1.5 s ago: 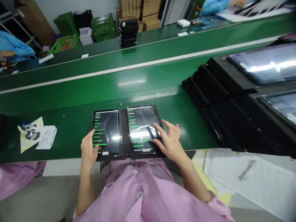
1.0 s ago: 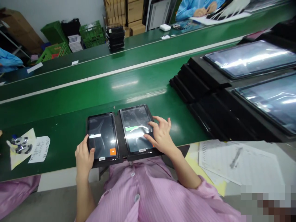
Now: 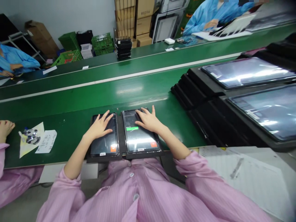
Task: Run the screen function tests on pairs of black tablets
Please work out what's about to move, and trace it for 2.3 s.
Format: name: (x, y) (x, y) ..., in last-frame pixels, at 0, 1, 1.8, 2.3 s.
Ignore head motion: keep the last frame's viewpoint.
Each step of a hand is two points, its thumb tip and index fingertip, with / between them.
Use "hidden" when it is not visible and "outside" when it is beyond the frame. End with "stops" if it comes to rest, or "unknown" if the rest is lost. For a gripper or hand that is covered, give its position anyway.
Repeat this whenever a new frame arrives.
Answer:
left hand: (113, 132)/(113, 116) (109, 121)/(106, 115) (113, 109)/(108, 115) (109, 115)/(104, 115)
right hand: (137, 122)/(136, 113) (142, 117)/(141, 111) (143, 110)/(140, 112) (138, 112)/(140, 110)

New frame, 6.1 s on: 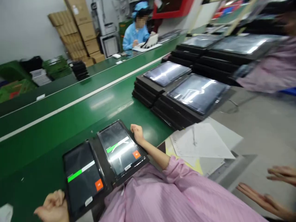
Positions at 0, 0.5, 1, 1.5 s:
left hand: (43, 198)/(62, 183) (94, 184)/(87, 165) (91, 150)/(84, 141) (94, 147)/(87, 139)
right hand: (133, 125)/(133, 132) (135, 131)/(129, 133) (124, 130)/(124, 128) (124, 130)/(125, 130)

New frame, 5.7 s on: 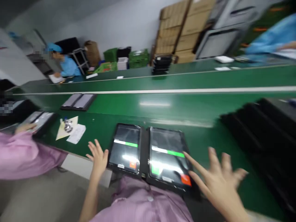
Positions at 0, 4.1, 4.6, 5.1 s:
black tray holding two tablets: (145, 152) outside outside outside

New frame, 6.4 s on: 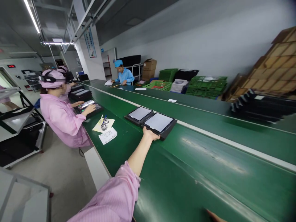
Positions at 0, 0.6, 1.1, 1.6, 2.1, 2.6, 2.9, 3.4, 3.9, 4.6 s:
black tray holding two tablets: (149, 119) (152, 123) (171, 175) outside stops
left hand: (148, 125)/(156, 126) (160, 134)/(159, 134) outside/(169, 207) (130, 182)/(134, 178) (141, 200)/(146, 189) (136, 188)/(136, 169) (140, 202)/(141, 177) (138, 198)/(139, 173) (145, 199)/(144, 170) outside/(199, 202)

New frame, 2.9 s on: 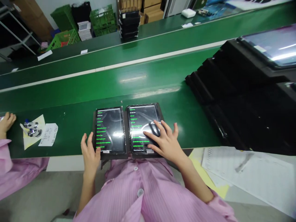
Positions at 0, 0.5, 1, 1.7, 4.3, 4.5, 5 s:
left hand: (99, 146)/(94, 133) (97, 146)/(91, 132) (102, 141)/(94, 127) (123, 130)/(123, 111) (113, 117)/(113, 104) (112, 115)/(114, 106) (122, 114)/(114, 108)
right hand: (147, 144)/(144, 133) (156, 135)/(156, 123) (145, 135)/(145, 124) (147, 118)/(147, 110) (144, 122)/(149, 102) (148, 123)/(151, 101) (158, 127)/(157, 123)

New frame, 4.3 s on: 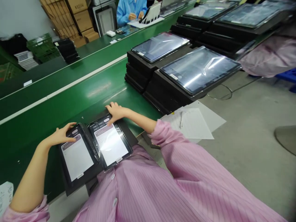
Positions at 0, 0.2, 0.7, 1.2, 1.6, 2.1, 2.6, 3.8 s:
left hand: (78, 136)/(76, 124) (77, 135)/(78, 126) (87, 130)/(79, 127) (86, 127)/(80, 128) (86, 129)/(78, 125) (108, 168)/(107, 159) (93, 156)/(77, 147) (84, 153)/(79, 145)
right hand: (106, 127)/(106, 109) (112, 126)/(106, 107) (119, 126)/(119, 123) (119, 126)/(118, 121) (118, 126)/(118, 121) (129, 159)/(123, 129) (121, 137)/(117, 126) (107, 161)/(100, 152)

